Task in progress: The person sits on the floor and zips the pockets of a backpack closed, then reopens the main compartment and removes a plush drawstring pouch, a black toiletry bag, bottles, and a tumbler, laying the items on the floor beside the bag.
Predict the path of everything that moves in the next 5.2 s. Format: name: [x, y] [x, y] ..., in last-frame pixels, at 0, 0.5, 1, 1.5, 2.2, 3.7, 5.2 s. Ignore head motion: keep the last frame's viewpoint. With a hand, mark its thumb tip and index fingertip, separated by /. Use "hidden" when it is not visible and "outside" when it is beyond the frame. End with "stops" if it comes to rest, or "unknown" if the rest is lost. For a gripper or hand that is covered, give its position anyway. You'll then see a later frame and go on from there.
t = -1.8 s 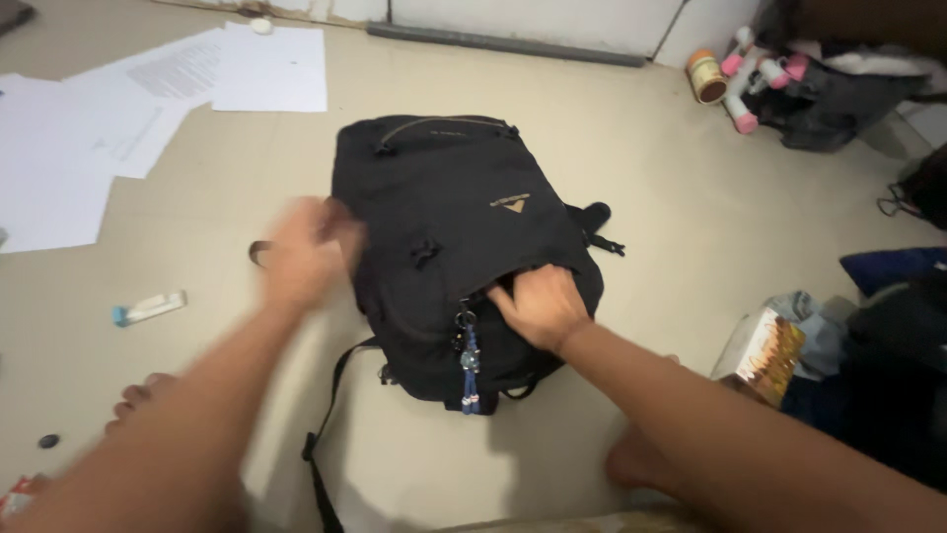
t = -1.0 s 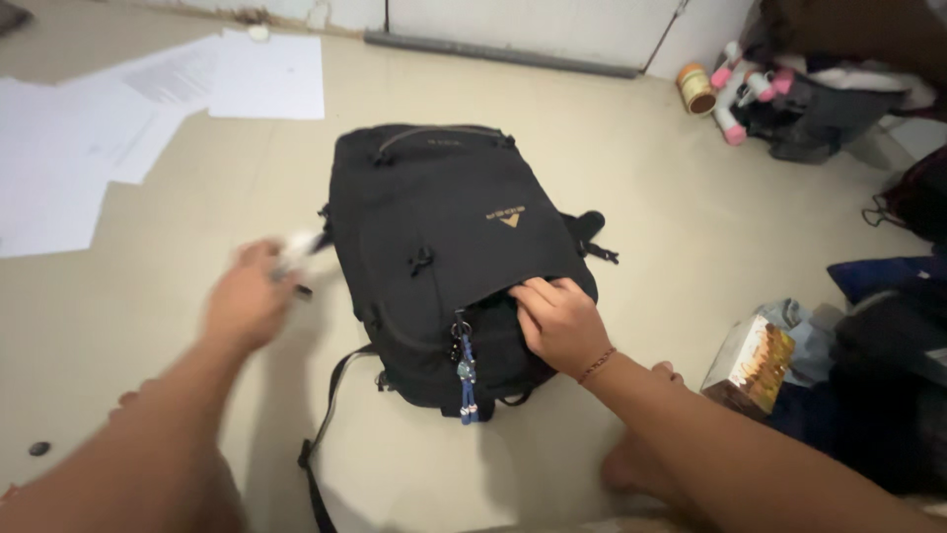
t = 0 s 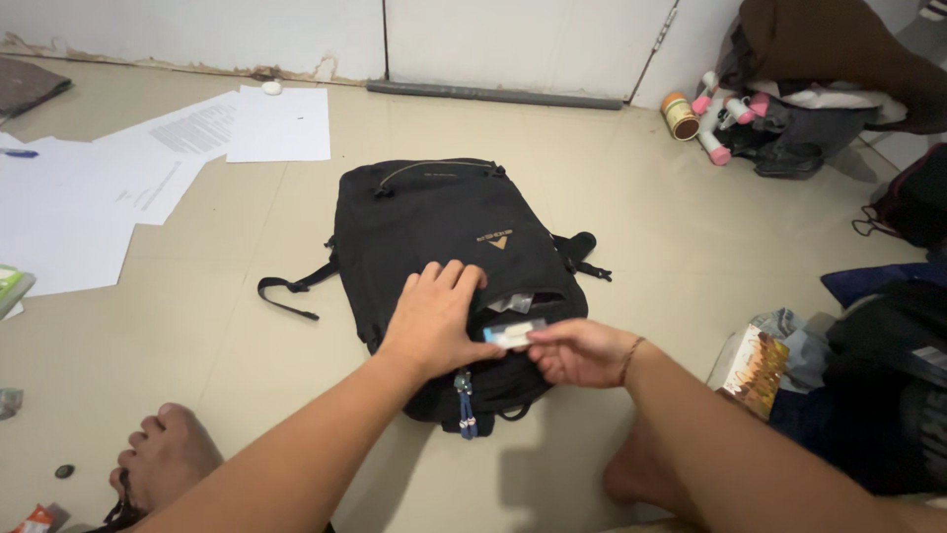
left hand: [489, 355]/[477, 291] [463, 308]/[447, 310] [471, 318]/[454, 319] [428, 294]/[407, 313] [409, 307]/[387, 325] [400, 309]/[370, 328] [478, 279]/[471, 283]
right hand: [536, 329]/[534, 340] [506, 288]/[488, 282] [519, 282]/[505, 291] [483, 335]/[499, 346] [579, 308]/[599, 324] [513, 318]/[528, 324] [510, 333]/[515, 297]

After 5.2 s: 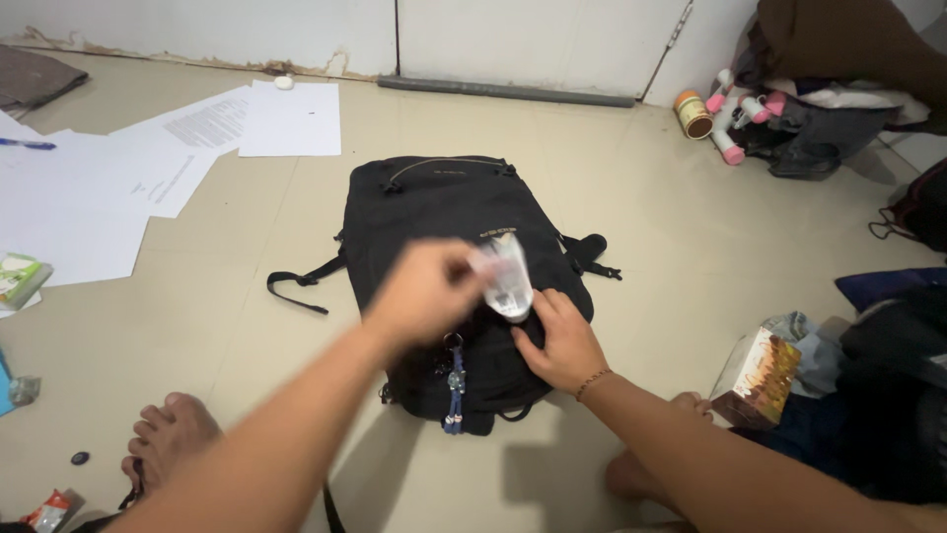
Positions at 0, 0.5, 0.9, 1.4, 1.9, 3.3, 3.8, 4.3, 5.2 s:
black backpack: [462, 287] [470, 280] [485, 277] [477, 275] stops
white lotion tube: [506, 277] [294, 322] [296, 363] [365, 361] stops
small white stick with blue cap: hidden hidden hidden [556, 298] [295, 321] [283, 322] stops
pink cartoon phone case: hidden hidden hidden hidden hidden [554, 283] [328, 280] [311, 344] [289, 369]
crumpled silver wrapper: hidden hidden hidden hidden hidden hidden hidden [283, 338] [227, 395]
left hand: [487, 277]/[480, 280] [280, 314]/[272, 323] [271, 371]/[241, 385] [449, 265]/[439, 275] [297, 319]/[297, 316] [551, 329]/[538, 273] [309, 318]/[303, 297] [331, 362]/[227, 318] [485, 382]/[474, 308]
right hand: [517, 331]/[523, 296] [531, 297]/[544, 277] [557, 286]/[569, 271] [590, 313]/[596, 307] [565, 291]/[577, 285] [572, 248]/[560, 255] [519, 319]/[531, 337] [525, 370]/[541, 321] [509, 306]/[522, 304]

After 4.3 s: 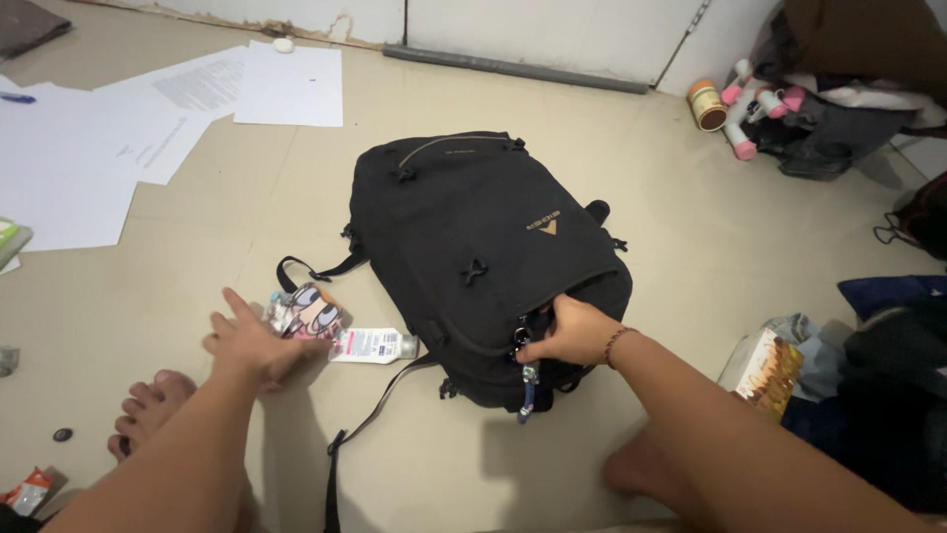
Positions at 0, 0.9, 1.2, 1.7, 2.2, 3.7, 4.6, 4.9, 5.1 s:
pink cartoon phone case: [306, 323] [290, 351] stops
crumpled silver wrapper: [277, 315] [220, 373] stops
left hand: [325, 342]/[219, 292] [485, 370]/[477, 295] [482, 364]/[475, 319] [483, 360]/[476, 330] [490, 352]/[469, 337] [484, 356]/[464, 344] [491, 351]/[470, 338] [485, 353]/[463, 342] [481, 355]/[458, 345]
right hand: [525, 359]/[542, 310] [509, 293]/[522, 291] [518, 288]/[533, 274] [500, 363]/[521, 347] [544, 318]/[560, 329] [499, 344]/[523, 331] [607, 292]/[617, 292] [623, 286]/[648, 274] [628, 282]/[622, 314]

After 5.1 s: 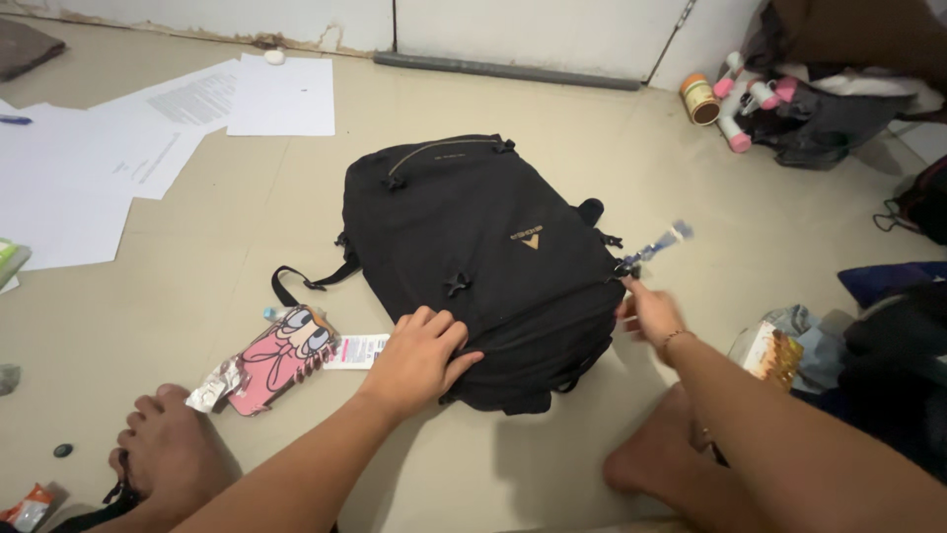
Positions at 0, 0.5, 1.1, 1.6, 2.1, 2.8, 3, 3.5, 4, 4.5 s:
black backpack: [479, 266] [475, 267] [480, 268] [476, 268] [478, 266] [535, 260] [541, 262] [533, 288] stops
white lotion tube: [357, 352] [357, 352] [357, 352] [357, 352] [357, 352] [357, 352] [357, 352] [357, 352] [336, 364] [338, 343]
pink cartoon phone case: [281, 360] [281, 360] [281, 360] [281, 360] [281, 360] [281, 360] [281, 360] [281, 360] [282, 337] [288, 334]
left hand: [479, 358]/[456, 348] [477, 364]/[453, 356] [479, 373]/[449, 360] [481, 379]/[454, 353] [429, 316]/[412, 333] [364, 284]/[359, 295] [365, 283]/[357, 299] [368, 317]/[337, 322] [361, 386]/[317, 337] [359, 372]/[334, 344]
right hand: [626, 279]/[622, 311] [622, 285]/[604, 259] [613, 268]/[599, 269] [564, 368]/[584, 368] [484, 368]/[487, 339] [675, 289]/[693, 285] [500, 344]/[510, 295] [454, 399]/[470, 403] [455, 399]/[474, 408] [453, 414]/[471, 419]

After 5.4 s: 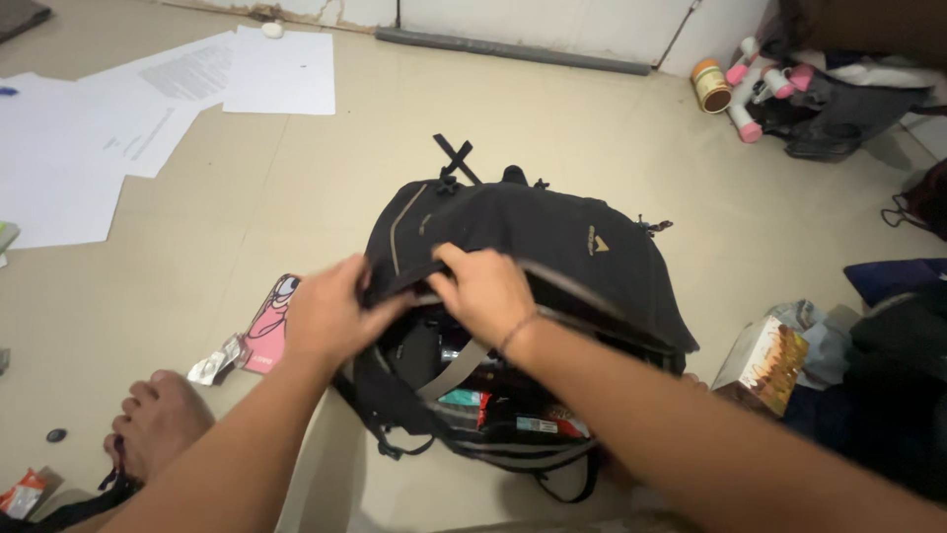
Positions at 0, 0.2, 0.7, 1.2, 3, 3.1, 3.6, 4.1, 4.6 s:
black backpack: [521, 314] [515, 319] [515, 315] [514, 321] [508, 339] [506, 336] [501, 330] [507, 325] [498, 331]
left hand: [392, 302]/[358, 295] [372, 337]/[351, 344] [353, 356]/[341, 370] [367, 319]/[352, 329] unknown
right hand: [424, 282]/[438, 249] [442, 252]/[462, 258] [587, 80]/[609, 82] [520, 264]/[533, 233] [444, 347]/[464, 255] [442, 346]/[463, 254] [525, 284]/[528, 233] [521, 272]/[531, 242] [521, 378]/[531, 386]

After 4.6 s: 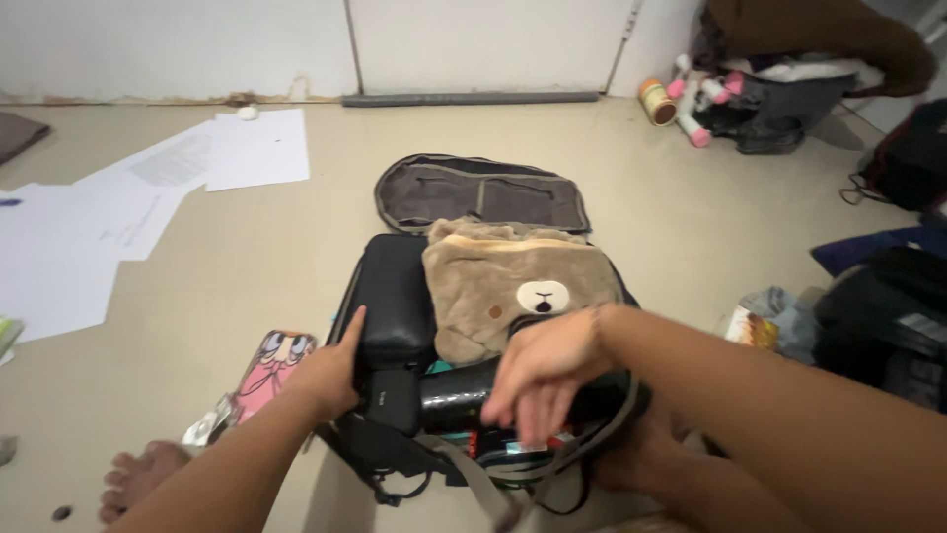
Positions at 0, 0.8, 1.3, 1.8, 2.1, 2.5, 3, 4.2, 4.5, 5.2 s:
black backpack: [485, 358] [466, 355] [484, 355] stops
black tumbler with handle: [503, 395] [503, 395] [503, 395] [503, 395] [526, 385] [499, 326] [290, 143] [254, 212] [248, 198] [250, 205]
plush bear pouch: [518, 290] [518, 290] [518, 290] [518, 290] [518, 290] [518, 290] [518, 290] [509, 290] [509, 288] [423, 338]
left hand: [345, 399]/[357, 305] [302, 386]/[312, 356] [335, 378]/[327, 334] [398, 339]/[390, 308] [536, 366]/[522, 307] [497, 305]/[497, 312] [260, 177]/[265, 192] [275, 244]/[221, 243] [325, 251]/[257, 204] [424, 239]/[424, 218]
right hand: [505, 399]/[518, 406] [609, 294]/[599, 297] [650, 295]/[651, 301] [548, 295]/[572, 296] [537, 302]/[553, 311] [464, 265]/[453, 198] [549, 229]/[573, 215] [568, 280]/[620, 278] [586, 250]/[585, 255] [495, 162]/[547, 162]

